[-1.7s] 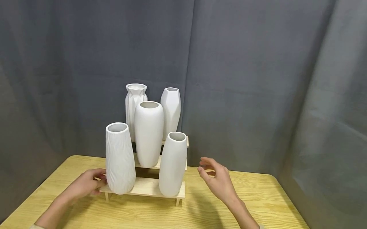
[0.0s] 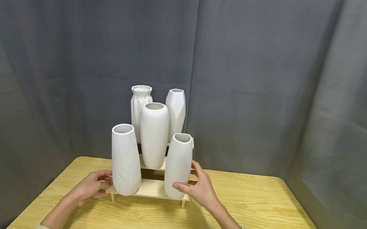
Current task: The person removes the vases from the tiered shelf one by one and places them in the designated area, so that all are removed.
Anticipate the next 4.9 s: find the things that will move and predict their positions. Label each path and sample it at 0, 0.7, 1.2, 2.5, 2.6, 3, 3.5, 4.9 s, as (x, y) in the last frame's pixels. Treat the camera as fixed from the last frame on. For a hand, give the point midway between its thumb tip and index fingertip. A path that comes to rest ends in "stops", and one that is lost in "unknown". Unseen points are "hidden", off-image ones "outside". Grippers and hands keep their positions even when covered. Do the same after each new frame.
smooth white vase with squarish mouth: (178, 167) (178, 167) (179, 166) (181, 166) (182, 165) (184, 163) (188, 159) (208, 149)
right hand: (181, 167) (180, 167) (181, 167) (183, 167) (184, 166) (186, 164) (190, 162) (207, 153)

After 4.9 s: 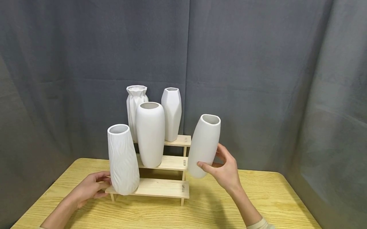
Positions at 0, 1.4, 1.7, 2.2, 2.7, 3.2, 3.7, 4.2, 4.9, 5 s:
smooth white vase with squarish mouth: (204, 146) (223, 149) (228, 150) (243, 150) (255, 154) (267, 157) (269, 158) stops
right hand: (204, 150) (221, 151) (227, 151) (241, 152) (251, 155) (262, 158) (265, 159) (270, 156) (267, 146) (265, 145)

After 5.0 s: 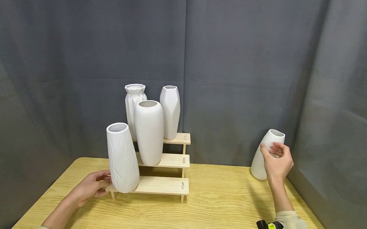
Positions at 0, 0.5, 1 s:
right hand: (264, 141) (248, 140) (234, 140)

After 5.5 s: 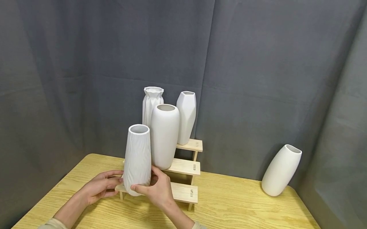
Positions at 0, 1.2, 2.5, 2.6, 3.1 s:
tapered white vase with wavy texture: (138, 161) (141, 156) (148, 146) (149, 146) (158, 139)
right hand: (141, 173) (145, 168) (152, 160) (154, 159) (161, 155)

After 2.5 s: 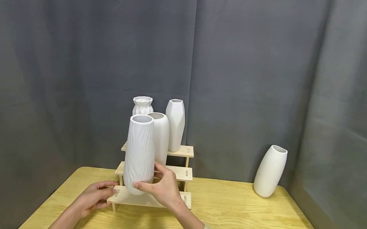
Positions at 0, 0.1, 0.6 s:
tapered white vase with wavy texture: (139, 155) (141, 154) (150, 147)
right hand: (143, 168) (145, 167) (151, 162)

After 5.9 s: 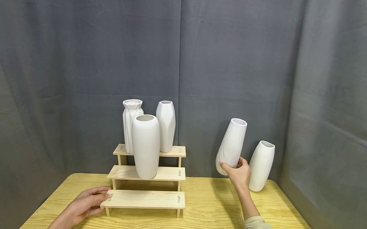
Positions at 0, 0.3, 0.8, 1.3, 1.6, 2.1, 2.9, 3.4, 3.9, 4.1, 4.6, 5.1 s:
tapered white vase with wavy texture: (232, 147) (233, 151) (233, 157) (233, 161) stops
right hand: (227, 157) (229, 161) (229, 167) (230, 170) (230, 170) (233, 166) (233, 153) (222, 152) (208, 154) (201, 155) (185, 160) (175, 161)

